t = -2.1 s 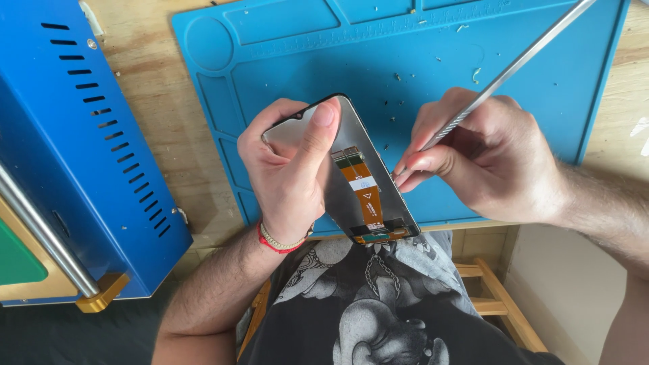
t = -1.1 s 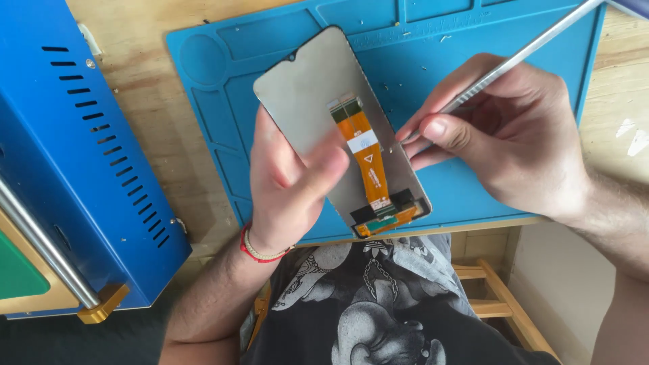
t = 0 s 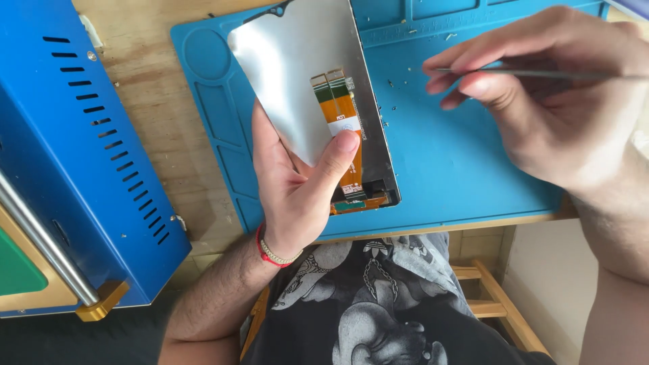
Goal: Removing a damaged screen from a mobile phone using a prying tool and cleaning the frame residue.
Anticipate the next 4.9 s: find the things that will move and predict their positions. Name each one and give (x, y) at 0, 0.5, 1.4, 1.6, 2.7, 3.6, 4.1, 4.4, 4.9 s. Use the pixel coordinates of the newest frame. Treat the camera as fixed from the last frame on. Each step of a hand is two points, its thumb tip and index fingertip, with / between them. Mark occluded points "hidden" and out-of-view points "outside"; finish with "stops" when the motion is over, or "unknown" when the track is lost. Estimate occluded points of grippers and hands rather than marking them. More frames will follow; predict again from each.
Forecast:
phone screen panel with orange flex cable: (322, 109) (337, 119) (346, 123) (346, 124) (346, 122) (345, 123) (349, 124) (349, 124) (356, 131)
metal scalpel: (542, 73) (522, 79) (529, 76) (530, 75) (524, 70) (509, 76) (501, 87) (488, 82) (469, 86)
left hand: (351, 135)/(302, 75) (386, 153)/(331, 107) (385, 151)/(342, 105) (383, 149)/(341, 100) (380, 146)/(339, 98) (377, 144)/(341, 87) (379, 145)/(345, 95) (380, 146)/(344, 96) (387, 149)/(353, 105)
right hand: (469, 80)/(464, 62) (411, 143)/(425, 121) (433, 124)/(443, 106) (433, 124)/(445, 102) (429, 124)/(441, 103) (420, 132)/(431, 117) (418, 154)/(422, 139) (416, 145)/(425, 129) (409, 157)/(420, 145)

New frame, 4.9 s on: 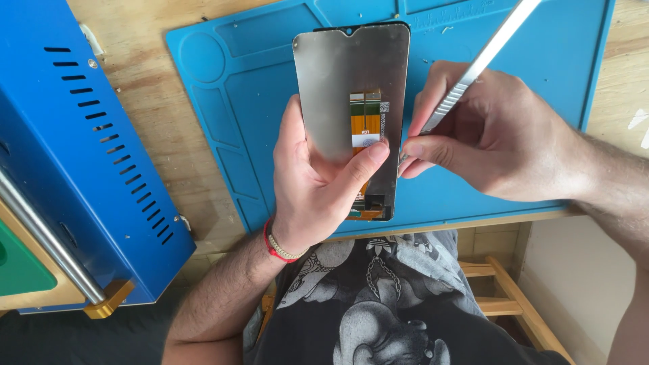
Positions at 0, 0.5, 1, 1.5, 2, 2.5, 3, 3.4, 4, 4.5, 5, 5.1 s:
phone screen panel with orange flex cable: (352, 127) (351, 127) (327, 111) (346, 121) (357, 128) (357, 126) (358, 125) (366, 129) (361, 129) (360, 131) (358, 129) (349, 124)
metal scalpel: (469, 77) (469, 82) (512, 46) (503, 74) (493, 68) (485, 74) (508, 64) (491, 69) (466, 87) (475, 88) (483, 81) (470, 86)
left hand: (383, 145)/(348, 100) (383, 145)/(340, 118) (362, 133)/(322, 81) (376, 145)/(344, 99) (383, 149)/(357, 94) (383, 145)/(357, 98) (382, 146)/(358, 96) (388, 152)/(363, 92) (384, 149)/(361, 100) (386, 145)/(359, 96) (384, 145)/(359, 96) (378, 141)/(351, 96)
right hand: (408, 152)/(419, 140) (407, 158)/(417, 144) (439, 113)/(461, 73) (426, 139)/(446, 103) (430, 127)/(454, 92) (420, 141)/(442, 112) (467, 91)/(459, 96) (439, 109)/(467, 85) (410, 153)/(435, 133) (413, 155)/(435, 136) (421, 145)/(439, 126) (422, 146)/(424, 132)

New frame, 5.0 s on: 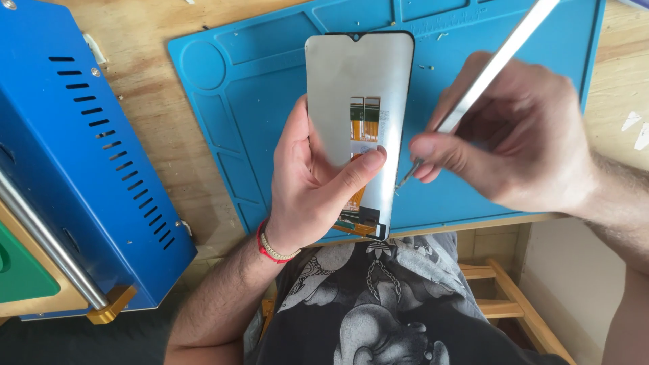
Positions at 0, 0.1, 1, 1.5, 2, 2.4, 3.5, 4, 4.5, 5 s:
phone screen panel with orange flex cable: (355, 138) (346, 134) (331, 137) (343, 142) (338, 140) (331, 139) (367, 222) (380, 224) (382, 200) (383, 190)
metal scalpel: (475, 91) (462, 96) (468, 89) (441, 173) (463, 134) (442, 171) (490, 148) (493, 142) (461, 128) (466, 101)
left hand: (381, 154)/(356, 106) (374, 149)/(348, 106) (363, 158)/(327, 100) (373, 165)/(342, 110) (366, 164)/(335, 107) (364, 164)/(325, 105) (370, 236)/(367, 267) (368, 249)/(367, 274) (385, 229)/(379, 243) (387, 216)/(379, 234)
right hand: (416, 153)/(434, 135) (417, 153)/(419, 140) (425, 77)/(406, 81) (394, 200)/(393, 190) (409, 150)/(408, 156) (398, 197)/(401, 193) (438, 178)/(428, 188) (442, 160)/(436, 184) (414, 153)/(436, 145) (433, 118)/(463, 142)

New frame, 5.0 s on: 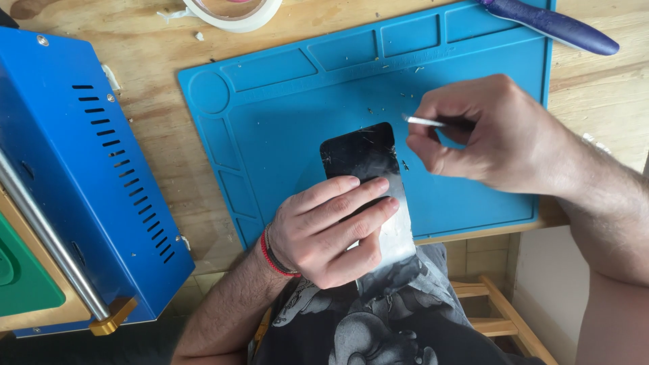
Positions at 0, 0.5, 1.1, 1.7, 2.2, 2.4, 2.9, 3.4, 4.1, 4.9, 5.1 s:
phone screen panel with orange flex cable: (369, 201) (363, 217) (371, 226) (278, 141) (274, 152) (253, 169) (264, 157) (264, 177) (275, 171) (278, 172) (269, 172)
metal scalpel: (440, 123) (463, 108) (455, 124) (471, 80) (474, 115) (450, 134) (444, 87) (458, 79) (470, 81) (481, 79) (477, 85)
left hand: (373, 224)/(366, 241) (363, 218)/(365, 246) (367, 229)/(364, 258) (315, 151)/(277, 122) (303, 172)/(267, 132) (354, 204)/(317, 156) (336, 177)/(335, 161) (343, 181)/(345, 192) (349, 179)/(328, 153) (356, 179)/(352, 163) (345, 176)/(326, 158)
right hand: (413, 137)/(439, 158) (426, 98)/(399, 101) (413, 163)/(392, 129) (450, 101)/(445, 101) (422, 158)/(408, 142) (394, 170)/(389, 162) (403, 110)/(382, 125) (405, 128)/(390, 121) (401, 134)/(403, 125) (405, 135)/(407, 128) (406, 142)/(410, 134)

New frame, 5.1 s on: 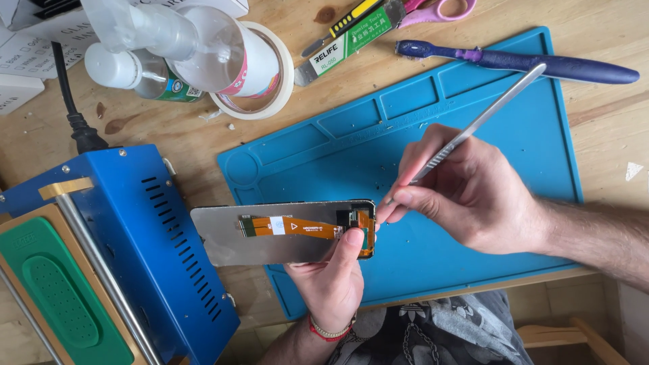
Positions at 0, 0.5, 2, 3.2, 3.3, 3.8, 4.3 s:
phone screen panel with orange flex cable: (284, 232) (289, 233) (304, 224) (290, 223) stops
metal scalpel: (461, 137) (467, 131) (439, 134) (455, 141) (454, 142) (457, 143) (439, 146)
left hand: (356, 229)/(336, 213) (363, 232)/(359, 227) (371, 242)/(358, 231) (358, 236)/(360, 234) (358, 236)/(358, 223) (358, 234)/(352, 214) (359, 233)/(355, 225)
right hand: (401, 197)/(404, 188) (402, 190)/(404, 180) (411, 211)/(411, 199) (405, 209)/(403, 194) (406, 209)/(404, 191) (399, 214)/(405, 198) (397, 210)/(396, 204)

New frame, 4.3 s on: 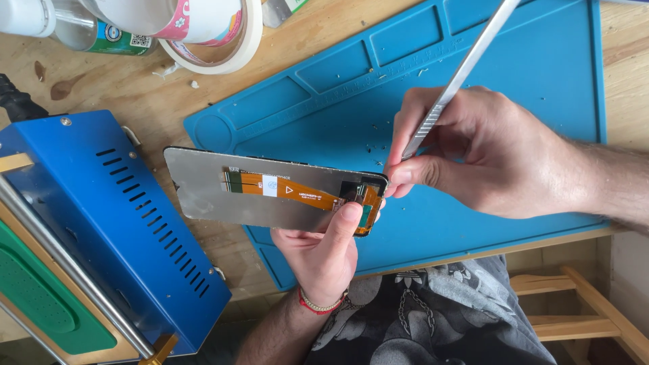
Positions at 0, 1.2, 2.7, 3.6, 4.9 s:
phone screen panel with orange flex cable: (276, 192) (282, 180) (282, 180) (281, 182) (276, 183)
metal scalpel: (451, 91) (463, 87) (469, 94) (450, 99) hidden
right hand: (398, 174)/(396, 167) (412, 146)/(416, 127) (412, 155)/(421, 134) (400, 172)/(404, 157) unknown

